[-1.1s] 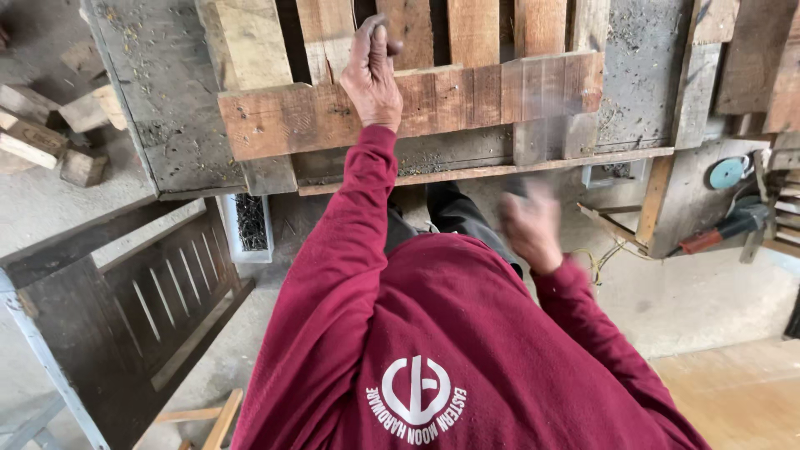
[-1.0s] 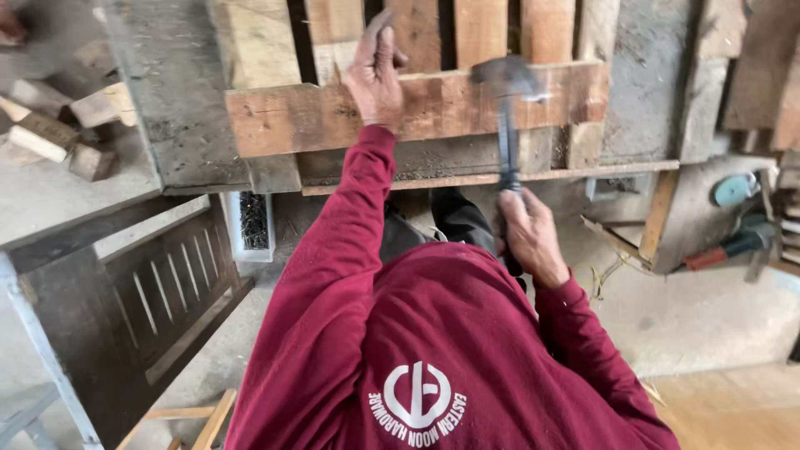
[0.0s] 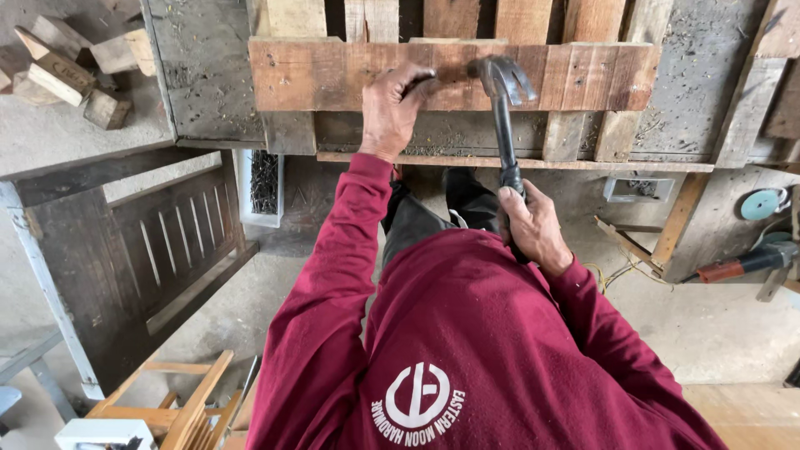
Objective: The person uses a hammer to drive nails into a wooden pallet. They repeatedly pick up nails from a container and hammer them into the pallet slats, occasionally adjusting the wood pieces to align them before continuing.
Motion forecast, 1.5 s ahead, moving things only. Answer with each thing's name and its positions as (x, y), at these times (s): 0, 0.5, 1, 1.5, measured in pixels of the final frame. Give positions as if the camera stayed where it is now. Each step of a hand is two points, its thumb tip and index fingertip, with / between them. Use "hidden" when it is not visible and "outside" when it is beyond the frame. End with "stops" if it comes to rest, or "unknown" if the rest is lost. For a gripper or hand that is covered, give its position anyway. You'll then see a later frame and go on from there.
claw hammer with black grip: (504, 135) (518, 125) (529, 119) (622, 177)
small bunch of dark nails: (416, 79) (398, 58) (354, 44) (352, 54)
left hand: (437, 81)/(427, 68) (423, 74)/(426, 60) (363, 37)/(358, 32) (359, 41)/(356, 36)
right hand: (502, 192)/(501, 200) (518, 198)/(511, 198) (544, 192)/(536, 198) (593, 219)/(581, 195)

